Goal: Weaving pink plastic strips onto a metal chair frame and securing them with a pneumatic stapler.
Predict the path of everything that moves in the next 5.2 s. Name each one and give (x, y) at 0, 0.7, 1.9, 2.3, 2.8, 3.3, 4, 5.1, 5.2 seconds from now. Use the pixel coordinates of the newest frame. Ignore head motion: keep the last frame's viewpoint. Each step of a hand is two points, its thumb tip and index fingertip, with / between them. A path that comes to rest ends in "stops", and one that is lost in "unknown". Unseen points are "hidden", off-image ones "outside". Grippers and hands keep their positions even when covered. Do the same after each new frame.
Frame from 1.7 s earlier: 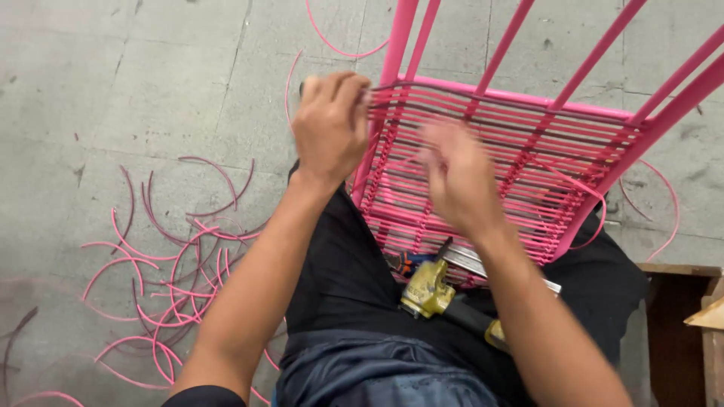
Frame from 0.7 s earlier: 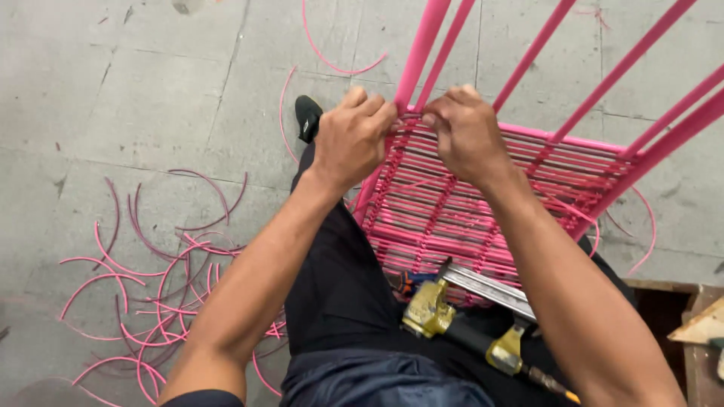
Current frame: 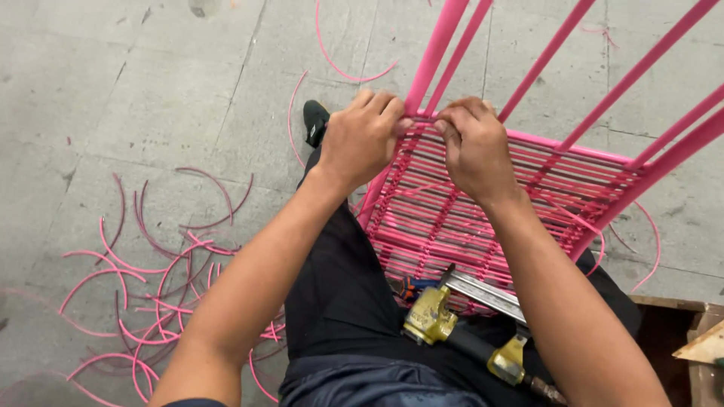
pink woven metal chair frame: (489, 201) (488, 196) (482, 193) (480, 198) (483, 186) (496, 195) (493, 196) (484, 193) (482, 189)
blue and orange cutting pliers: (416, 287) (416, 287) (416, 287) (416, 287) (416, 287) (421, 265) (429, 227) (439, 151) (438, 148)
short purple plastic strip: hidden hidden hidden hidden hidden hidden (383, 125) (329, 109) (329, 109)
left hand: (410, 123)/(400, 111) (417, 122)/(402, 113) (417, 119)/(402, 111) (413, 117)/(402, 110) (401, 110)/(384, 110) (405, 111)/(391, 111) (397, 121)/(396, 117) (407, 119)/(386, 117) (407, 120)/(386, 121)
right hand: (440, 120)/(441, 117) (433, 123)/(438, 119) (432, 120)/(437, 119) (432, 119)/(437, 116) (486, 207)/(488, 201) (387, 278)/(390, 269) (453, 191)/(431, 184) (452, 159)/(452, 147) (453, 154)/(451, 144)

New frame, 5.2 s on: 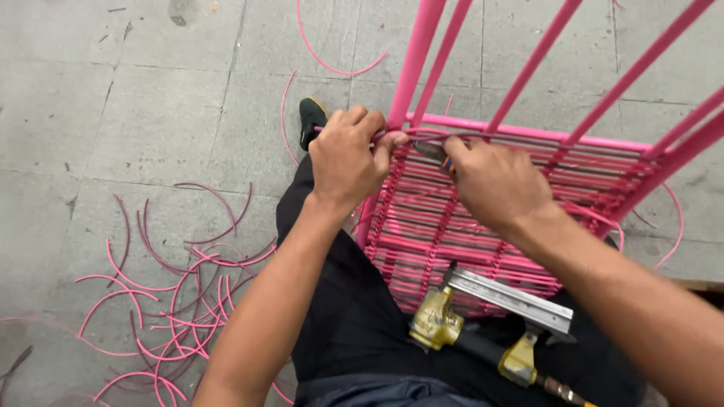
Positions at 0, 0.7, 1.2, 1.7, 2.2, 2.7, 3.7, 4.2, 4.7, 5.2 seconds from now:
yellow pneumatic stapler: (473, 331) (473, 331) (473, 331) (473, 331) (473, 331) (487, 337) (494, 352) (582, 353) (577, 339) (499, 329)
blue and orange cutting pliers: (441, 157) (436, 135) (437, 261) (401, 283) (403, 284) (415, 299) stops
short purple plastic strip: (321, 130) (316, 131) (313, 133) (314, 131) (315, 130) (314, 133) (310, 129) (306, 129) stops
left hand: (405, 134)/(383, 136) (407, 128)/(381, 131) (412, 126)/(372, 130) (413, 126)/(381, 128) (406, 117)/(376, 121) (408, 120)/(378, 122) (406, 121)/(375, 122) (403, 121)/(373, 120) (403, 119)/(373, 122) (402, 124)/(372, 126)
right hand: (457, 164)/(454, 151) (440, 172)/(467, 149) (444, 272)/(449, 256) (397, 299)/(403, 270) (402, 303)/(406, 269) (443, 340)/(455, 293) (461, 363)/(470, 285) (563, 357)/(584, 285) (513, 342)/(525, 329) (468, 347)/(458, 308)

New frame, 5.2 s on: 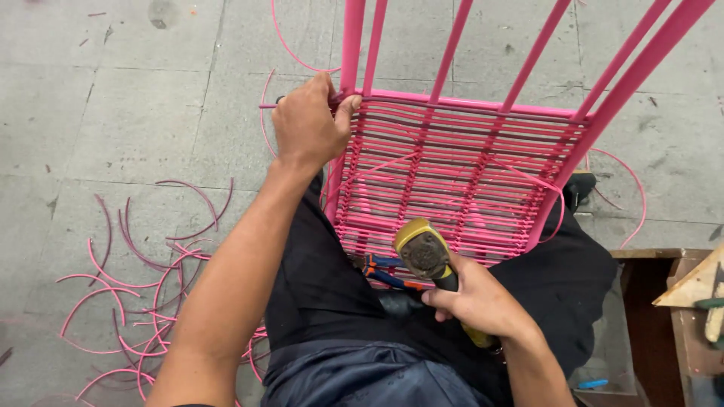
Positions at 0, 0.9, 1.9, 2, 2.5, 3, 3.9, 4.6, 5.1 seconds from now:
pink woven metal chair frame: (447, 170) (452, 175) (458, 177) (457, 177) (457, 175) (458, 176) (462, 167) (465, 178) (453, 182)
yellow pneumatic stapler: (436, 262) (442, 243) (396, 175) (397, 175) (397, 174) (401, 176) (394, 161) (449, 291) (441, 297)
short purple plastic strip: (271, 106) (283, 105) (289, 108) (288, 109) (287, 108) (288, 108) (289, 98) (300, 124) (300, 124)
left hand: (356, 97)/(331, 100) (361, 100)/(335, 104) (361, 101)/(335, 103) (362, 100)/(335, 102) (362, 99)/(333, 103) (363, 100)/(334, 102) (364, 96)/(338, 96) (368, 108)/(359, 98) (400, 151)/(423, 93)
right hand: (425, 298)/(418, 267) (423, 273)/(425, 262) (365, 195)/(366, 198) (366, 194)/(367, 196) (360, 192)/(364, 184) (364, 194)/(367, 184) (358, 188)/(362, 182) (429, 320)/(437, 257) (431, 318)/(441, 272)

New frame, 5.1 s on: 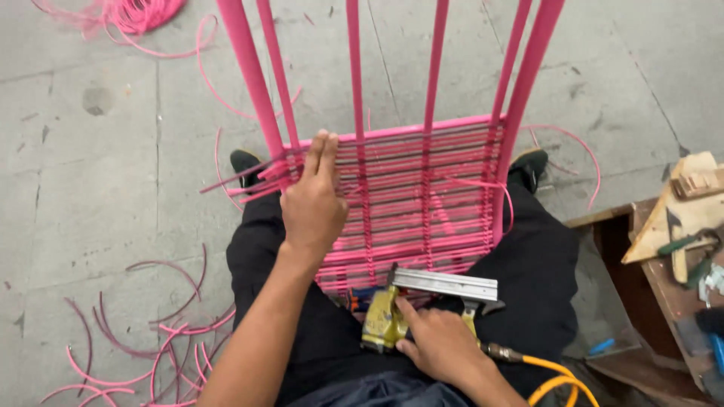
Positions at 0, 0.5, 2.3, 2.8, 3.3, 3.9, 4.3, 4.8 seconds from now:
yellow pneumatic stapler: (416, 317) (409, 327) (400, 341) stops
green-handled snips: (690, 246) (690, 246) hidden hidden (533, 218) (299, 221) stops
short purple plastic strip: (235, 177) (235, 177) (235, 177) (235, 177) (235, 177) (237, 197) (234, 205) (230, 211)
left hand: (328, 196)/(333, 139) (334, 260)/(334, 249) (335, 280)/(334, 275) (282, 274)/(281, 268) (190, 219)/(190, 206) (173, 205)/(177, 204) (179, 210)/(171, 203) (187, 224)/(185, 222)

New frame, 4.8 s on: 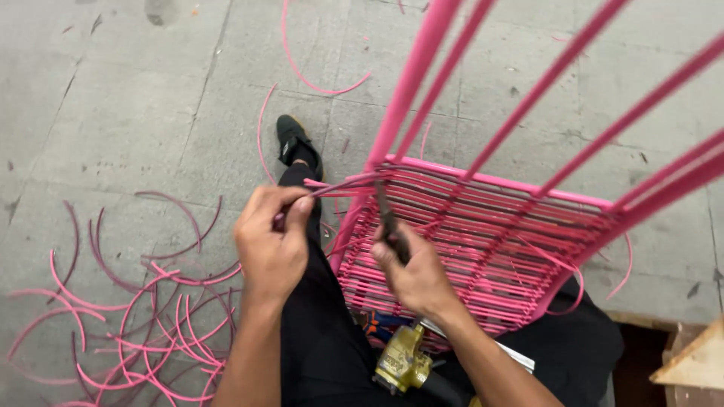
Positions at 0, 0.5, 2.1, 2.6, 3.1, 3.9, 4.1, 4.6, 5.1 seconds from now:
short purple plastic strip: (326, 190) (266, 213) hidden hidden (414, 289) (429, 329) (435, 333) (453, 346) (435, 341)
left hand: (307, 200)/(306, 196) (259, 242)/(257, 241) unknown
right hand: (373, 252)/(375, 248) (626, 342)/(629, 331) (512, 327)/(503, 327) outside unknown

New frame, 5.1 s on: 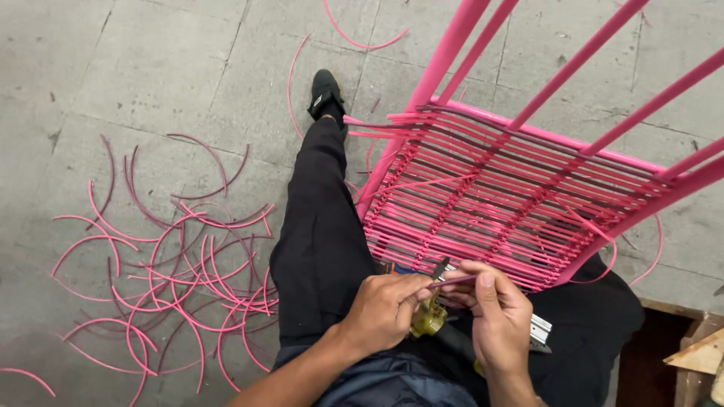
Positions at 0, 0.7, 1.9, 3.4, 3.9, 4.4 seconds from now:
short purple plastic strip: (450, 282) (447, 301) (440, 310) hidden hidden hidden
curved pink plastic strip: hidden hidden hidden (305, 244) (270, 225) (274, 231)
left hand: (422, 291)/(431, 285) (470, 177)/(486, 127) (539, 210)/(583, 188) (294, 284)/(291, 282) (271, 258)/(259, 266) (266, 242)/(262, 250)
right hand: (487, 276)/(464, 267) (483, 288)/(467, 284) (465, 290)/(452, 289) unknown

